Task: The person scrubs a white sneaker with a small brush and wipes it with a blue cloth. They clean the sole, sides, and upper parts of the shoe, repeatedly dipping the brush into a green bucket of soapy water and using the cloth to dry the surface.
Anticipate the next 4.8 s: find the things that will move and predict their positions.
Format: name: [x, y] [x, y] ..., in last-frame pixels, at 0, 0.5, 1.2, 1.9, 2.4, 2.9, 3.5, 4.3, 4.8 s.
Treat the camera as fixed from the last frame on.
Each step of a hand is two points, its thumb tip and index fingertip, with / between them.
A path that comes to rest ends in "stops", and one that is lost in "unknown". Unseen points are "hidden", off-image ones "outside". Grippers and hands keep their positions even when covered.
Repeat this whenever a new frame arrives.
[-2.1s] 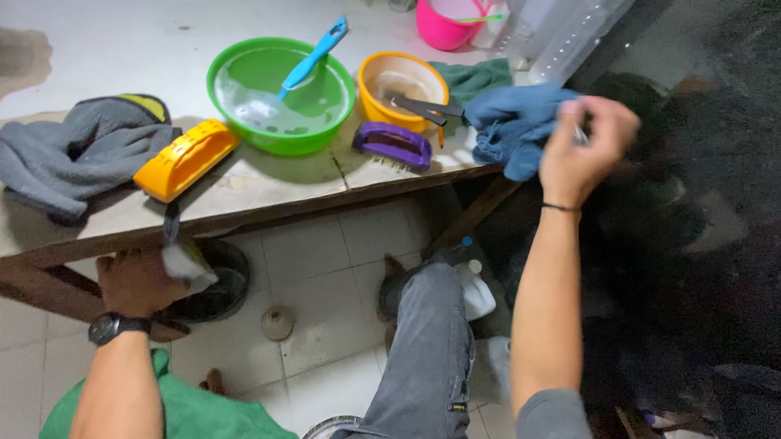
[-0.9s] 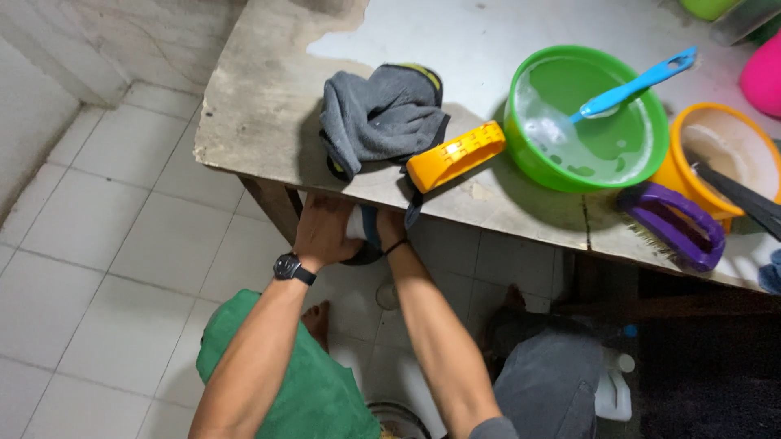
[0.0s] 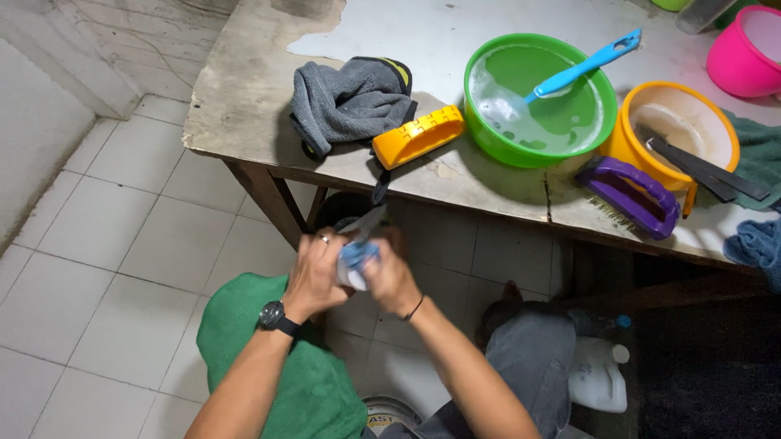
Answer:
white sneaker with neon green sole pads: [355, 254] [388, 243] [391, 273] [404, 261] [399, 271] [405, 281] [422, 310] [424, 310] [397, 311]
blue cloth: [359, 255] [357, 279] [393, 268] [430, 261] [407, 279] [404, 268] [425, 257] [469, 275] [437, 313]
left hand: [350, 285]/[351, 245] [381, 295]/[371, 248] [399, 297]/[393, 254] [395, 292]/[387, 245] [402, 300]/[394, 256] [406, 308]/[398, 262] [409, 340]/[407, 300] [382, 325]/[398, 307] [381, 341]/[384, 324]
right hand: [364, 260]/[365, 249] [356, 300]/[362, 276] [405, 279]/[410, 260] [436, 254]/[441, 245] [430, 263]/[432, 253] [423, 262]/[420, 261] [442, 263]/[430, 260] [487, 243]/[478, 252] [429, 339]/[428, 329]

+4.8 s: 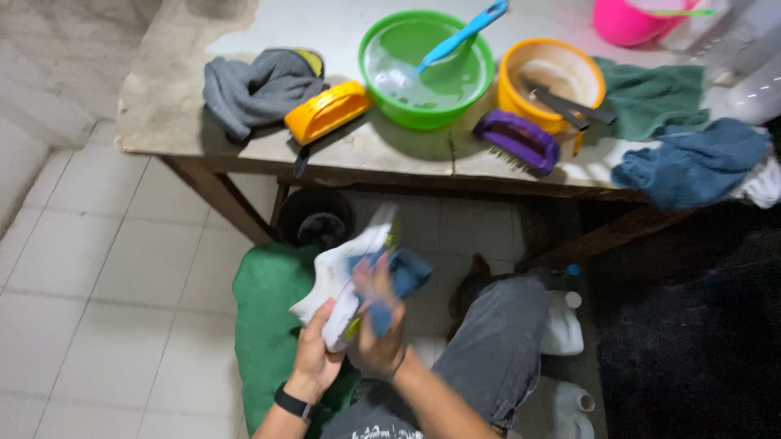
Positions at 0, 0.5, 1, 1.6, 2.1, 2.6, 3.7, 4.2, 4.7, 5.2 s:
white sneaker with neon green sole pads: [345, 278] [392, 280] [380, 277] [373, 281] [331, 288] [325, 294] stops
blue cloth: [392, 280] [666, 162] [614, 173] stops
small black brush: [576, 107] [576, 107] [564, 98] [589, 94] [606, 119] [392, 266] [395, 269] [409, 244] [412, 251] [395, 273]
left hand: [332, 305]/[336, 292] [357, 303]/[352, 281] [349, 309]/[338, 285] [342, 312]/[331, 286] [299, 310]/[286, 292] [311, 307]/[288, 301] [302, 314]/[283, 305] [300, 316]/[282, 304] [299, 316]/[282, 304] [303, 314]/[286, 310]
right hand: [376, 298]/[375, 289] [716, 166]/[716, 144] [603, 97]/[591, 111] [628, 120]/[621, 114] [609, 168]/[608, 150] [382, 259]/[399, 272] [392, 253]/[405, 266] [407, 242]/[413, 255] [412, 242]/[414, 254] [397, 253]/[403, 268]

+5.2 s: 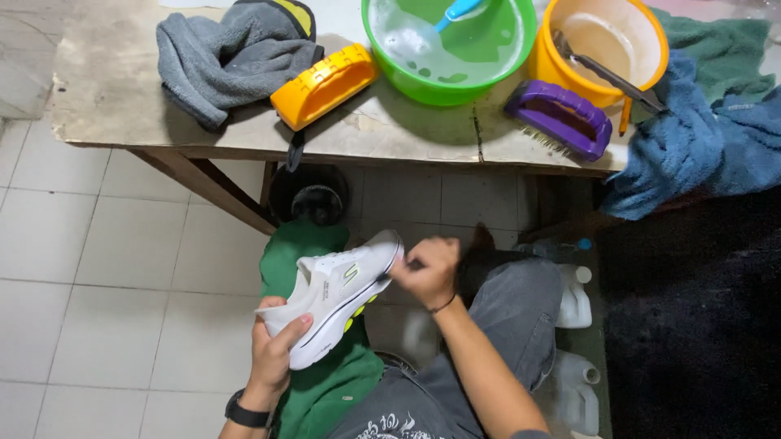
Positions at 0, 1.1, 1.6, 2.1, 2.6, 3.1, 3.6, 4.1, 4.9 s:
small black brush: [405, 267] [360, 327] [344, 347] [355, 348] [375, 332] [381, 312] [383, 306] [392, 291] [399, 281]
left hand: [307, 317]/[287, 312] [333, 316]/[305, 328] [336, 314]/[308, 327] [339, 312]/[310, 328] [331, 308]/[307, 320] [324, 305]/[306, 318] [318, 303]/[304, 315] [319, 304]/[304, 314] [310, 313]/[297, 321]
right hand: [407, 246]/[414, 261] [357, 304]/[379, 312] [351, 317]/[373, 327] [364, 315]/[380, 330] [374, 307]/[389, 322] [378, 296]/[389, 314] [378, 290]/[390, 309] [389, 279]/[397, 299] [406, 252]/[415, 271]

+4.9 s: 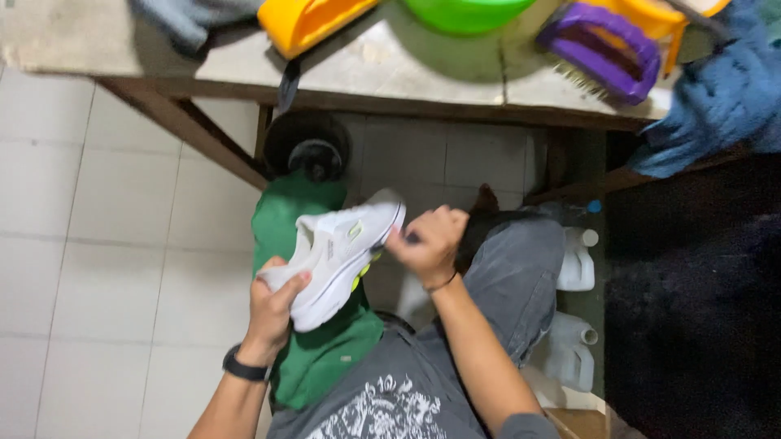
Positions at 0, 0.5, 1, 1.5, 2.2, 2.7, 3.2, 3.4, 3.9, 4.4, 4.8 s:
small black brush: [400, 240] [419, 220] [425, 198] [427, 201] [404, 245] [356, 302] [357, 307] [377, 288] [386, 281] [389, 284] [365, 308]
left hand: [306, 271]/[292, 279] [289, 279]/[274, 287] [285, 279]/[274, 286] [288, 279]/[274, 289] [307, 275]/[291, 285] [331, 272]/[302, 289] [339, 271]/[308, 293] [342, 272]/[307, 293] [338, 270]/[305, 292] [337, 268]/[310, 288] [327, 262]/[307, 280]
right hand: [409, 209]/[417, 230] [421, 195]/[428, 213] [426, 194]/[432, 209] [431, 191]/[437, 209] [390, 238]/[402, 255] [345, 280]/[368, 292] [361, 283]/[379, 297] [374, 272]/[388, 288] [378, 275]/[395, 290] [380, 277]/[394, 294] [365, 284]/[381, 301]

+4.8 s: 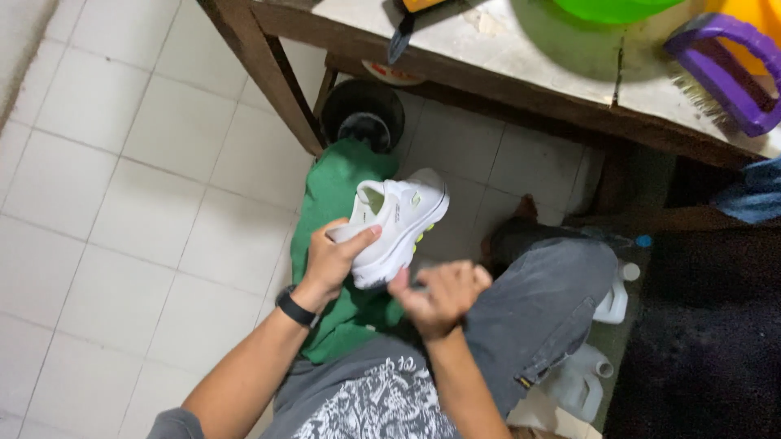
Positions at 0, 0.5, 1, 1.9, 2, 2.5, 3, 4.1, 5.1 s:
white sneaker with neon green sole pads: [393, 227] [395, 232] [401, 241] [442, 242] [451, 241] [419, 250] [419, 278] [407, 248] [404, 252]
blue cloth: [750, 195] [750, 195] [750, 195] outside outside [464, 227] [491, 252] [408, 292] [496, 258]
small black brush: [404, 285] [405, 276] [580, 210] outside stops
left hand: [381, 231]/[357, 244] [371, 237]/[350, 246] [360, 246]/[337, 250] [407, 247]/[379, 261] [414, 245]/[384, 256] [403, 253]/[378, 262] [375, 283]/[352, 286] [365, 260]/[343, 269] [409, 257]/[424, 254]
right hand: [413, 261]/[425, 281] [427, 241]/[432, 264] [598, 208]/[596, 228] outside outside [452, 246]/[457, 242] [490, 281]/[492, 256] [414, 332]/[414, 322] [505, 252]/[521, 239]

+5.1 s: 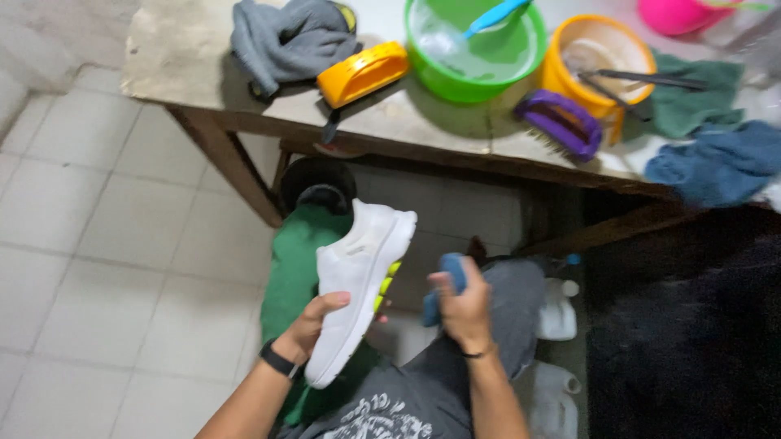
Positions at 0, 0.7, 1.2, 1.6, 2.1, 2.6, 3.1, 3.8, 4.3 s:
white sneaker with neon green sole pads: [358, 287] [385, 268] [328, 268] [305, 290] [317, 284] [322, 284] [326, 283] stops
blue cloth: [445, 287] [652, 179] stops
small black brush: [649, 78] [632, 70] [641, 68] [502, 164] [374, 253] [375, 263] [363, 304] [381, 307] [369, 322]
left hand: [361, 289]/[376, 287] [368, 289]/[400, 282] [317, 276]/[340, 274] [305, 292]/[310, 297] [323, 273]/[325, 274] [330, 273]/[330, 269] [334, 271]/[325, 265] stops
right hand: [443, 275]/[457, 263] [654, 65]/[672, 62] [683, 100]/[674, 99] [694, 155]/[680, 146] [366, 233]/[384, 237] [369, 239]/[384, 245] [350, 277]/[371, 286] [370, 302]/[388, 312] [355, 322]/[380, 323]

